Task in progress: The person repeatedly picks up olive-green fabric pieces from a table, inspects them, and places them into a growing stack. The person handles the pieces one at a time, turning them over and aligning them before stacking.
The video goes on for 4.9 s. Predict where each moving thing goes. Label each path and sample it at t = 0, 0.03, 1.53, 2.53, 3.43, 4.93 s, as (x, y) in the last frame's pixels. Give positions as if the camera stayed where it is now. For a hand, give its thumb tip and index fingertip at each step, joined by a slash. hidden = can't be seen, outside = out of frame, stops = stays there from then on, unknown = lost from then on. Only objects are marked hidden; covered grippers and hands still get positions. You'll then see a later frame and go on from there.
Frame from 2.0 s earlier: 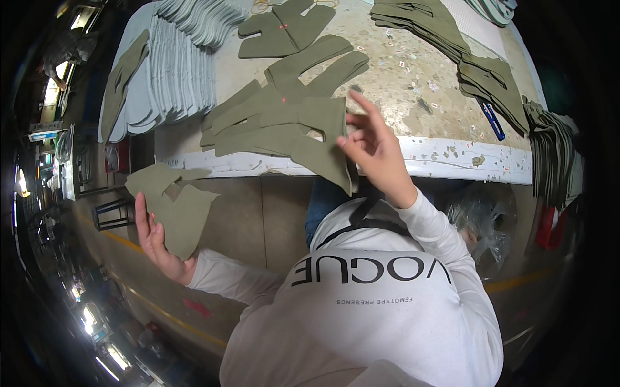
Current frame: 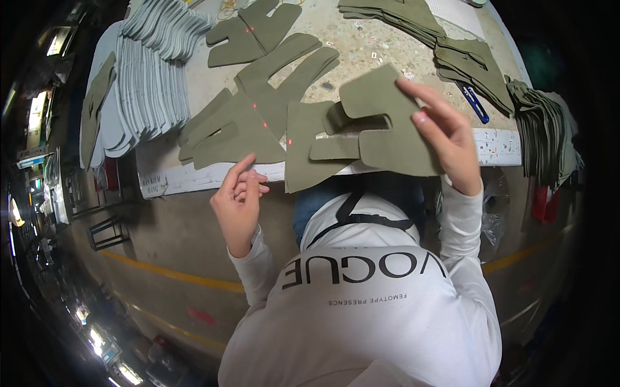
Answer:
blue thread snips: (473, 103) (473, 103) (391, 129) (479, 108) (486, 116) (486, 116)
short notched olive fabric piece: (395, 128) (398, 130) (457, 132) (457, 132) (457, 132) (331, 132)
long forked olive fabric piece: (312, 147) (312, 147) (324, 149) (328, 148) (325, 145) (353, 133)
left hand: (254, 174)/(252, 157) (253, 173)/(252, 156) (346, 113)/(348, 104) (349, 113)/(345, 105) (314, 90)/(311, 90) (315, 188)/(295, 144)
right hand: (419, 118)/(404, 87) (410, 118)/(395, 89) (393, 130)/(399, 130) (494, 111)/(499, 107) (399, 111)/(403, 88) (329, 188)/(313, 143)

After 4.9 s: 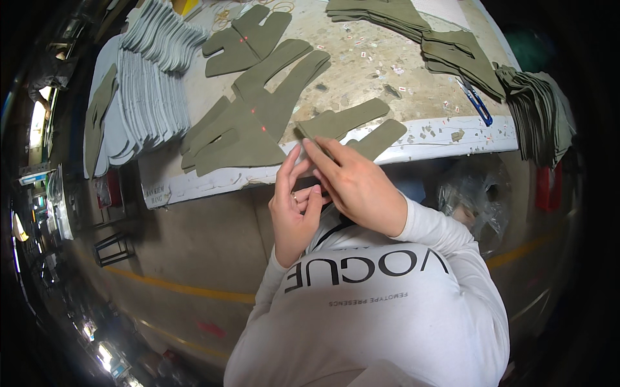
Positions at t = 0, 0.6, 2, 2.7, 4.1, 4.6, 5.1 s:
short notched olive fabric piece: (327, 131) (435, 45) hidden hidden hidden hidden hidden
long forked olive fabric piece: (349, 131) (419, 57) hidden hidden hidden hidden hidden
long forked olive fabric piece: hidden hidden (275, 83) outside (371, 126) (377, 122) (387, 127)
long forked olive fabric piece: hidden hidden (228, 140) (260, 126) (315, 143) (320, 145) (320, 145)
left hand: (316, 187)/(293, 145) (245, 163)/(239, 144) (210, 153)/(208, 149) (315, 122)/(314, 114) (356, 178)/(366, 182) (355, 190)/(358, 207) (262, 136)/(271, 139)
right hand: (329, 186)/(311, 142) (456, 49)/(428, 18) (288, 128)/(272, 119) outside (437, 136)/(437, 121) (415, 140)/(409, 124) (462, 119)/(459, 106)

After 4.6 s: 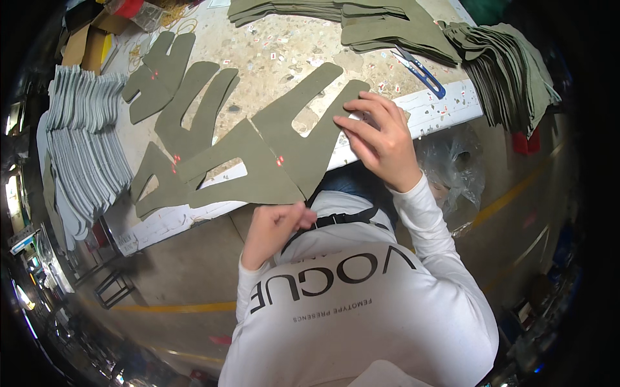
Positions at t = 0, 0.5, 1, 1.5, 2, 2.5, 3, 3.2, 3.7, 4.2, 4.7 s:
long forked olive fabric piece: (300, 131) (297, 147) (297, 147) (297, 147) (297, 147) (297, 147) (297, 147) (297, 147) (310, 120) (349, 90) (240, 174)
short notched olive fabric piece: (145, 95) (145, 95) (149, 89) (147, 90) (132, 106) (223, 146) (256, 163) (257, 166) (256, 167) hidden hidden
short notched olive fabric piece: (170, 60) (170, 60) (170, 60) (174, 54) (255, 17) (285, 122) (294, 138) (294, 143) (292, 125) (350, 81) hidden
left hand: (300, 201)/(310, 215) (189, 179)/(200, 176) (146, 102)/(133, 107) (139, 95)/(130, 100) (117, 118)/(115, 102) (241, 183)/(228, 150) (264, 190)/(244, 159) (268, 192)/(247, 167) (269, 198)/(268, 185) (277, 197)/(269, 179) (182, 222)/(182, 213)
right hand: (354, 134)/(341, 120) (405, 99)/(399, 84) (193, 39)/(193, 27) (191, 34)/(194, 25) outside (324, 134)/(311, 100) (331, 161)/(320, 125) (333, 160)/(326, 128) (292, 162)/(283, 131) (358, 81)/(341, 52) (277, 144)/(269, 123)

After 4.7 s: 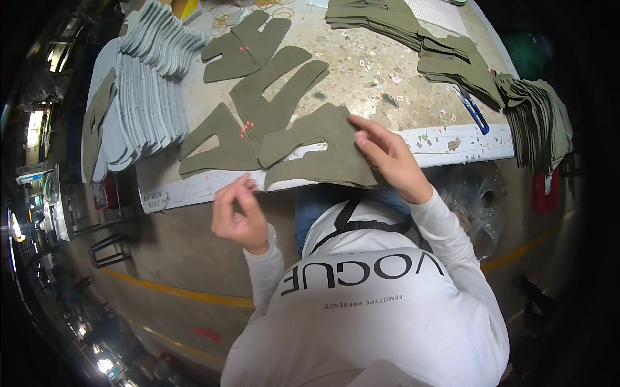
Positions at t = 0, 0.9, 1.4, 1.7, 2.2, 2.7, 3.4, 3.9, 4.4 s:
long forked olive fabric piece: (329, 147) (349, 139) outside outside outside (325, 10) (369, 6) stops
long forked olive fabric piece: (325, 166) (347, 145) (391, 3) (376, 6) outside (333, 13) (370, 10) hidden hidden
long forked olive fabric piece: (271, 97) (271, 97) (271, 97) (271, 97) (270, 96) (276, 91) (274, 101) (307, 101) (378, 113)
left hand: (239, 184)/(242, 176) (324, 174)/(327, 161) (238, 163)/(243, 156) (241, 165)/(244, 159) (278, 131)/(257, 121) (280, 119)/(252, 104) (260, 127)/(242, 101) (312, 119)/(282, 63) (366, 140)/(353, 103)
right hand: (353, 136)/(346, 118) (383, 132)/(358, 104) outside outside outside outside (399, 12)/outside (352, 135)/(321, 153) (439, 95)/(378, 82)

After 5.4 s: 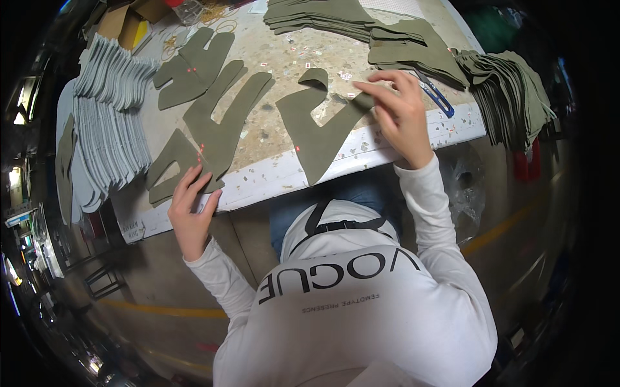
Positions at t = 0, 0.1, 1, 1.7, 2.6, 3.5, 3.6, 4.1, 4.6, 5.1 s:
long forked olive fabric piece: (179, 166) (180, 164) (248, 150) (244, 165) stops
short notched olive fabric piece: (177, 83) (177, 83) (177, 83) (177, 83) (185, 79) (191, 145) (197, 133) (270, 144) (276, 155) (276, 158)
short notched olive fabric piece: (207, 54) (207, 54) (207, 54) (207, 54) (215, 51) (365, 80) (356, 67) (319, 120) (313, 135) (316, 139)
left hand: (217, 194)/(206, 173) (215, 194)/(206, 175) (300, 182)/(303, 171) (291, 189)/(291, 177) (168, 92)/(163, 90) (175, 152)/(171, 128) (188, 152)/(179, 125) (270, 176)/(257, 154) (277, 185)/(263, 161) (251, 191)/(254, 180)
right hand: (375, 103)/(360, 84) (352, 104)/(332, 89) (325, 185)/(312, 167) (333, 169)/(325, 160) (235, 39)/(233, 28) (373, 59)/(359, 46) (378, 62)/(369, 43) (340, 150)/(337, 122) (336, 172)/(333, 139) (336, 188)/(327, 165)

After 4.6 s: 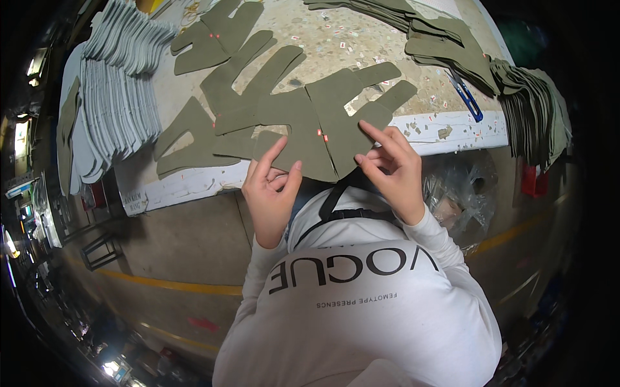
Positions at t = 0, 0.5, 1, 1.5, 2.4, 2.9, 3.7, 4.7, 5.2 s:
long forked olive fabric piece: (373, 104) (373, 104) (372, 115) (290, 134) (285, 144) (278, 146) (303, 150) (330, 124) (448, 37)
short notched olive fabric piece: (298, 134) (299, 137) (292, 117) (232, 145) (420, 124) (360, 121) (434, 95) (339, 130) (467, 38)
short notched olive fabric piece: (341, 118) (344, 122) (352, 123) hidden hidden hidden hidden hidden hidden
left hand: (297, 165)/(284, 139) (269, 169)/(273, 158) (337, 142)/(334, 105) (211, 167)/(211, 138) (244, 167)/(234, 146) (240, 174)/(233, 151) (271, 178)/(264, 151) (232, 140)/(227, 122) (222, 111)/(205, 105)
right hand: (361, 159)/(361, 124) (359, 176)/(352, 151) (356, 183)/(354, 165) (340, 138)/(336, 102) (461, 157)/(425, 76) (379, 127)/(363, 93) (461, 97)/(441, 68) (319, 144)/(294, 128) (483, 38)/(469, 15)

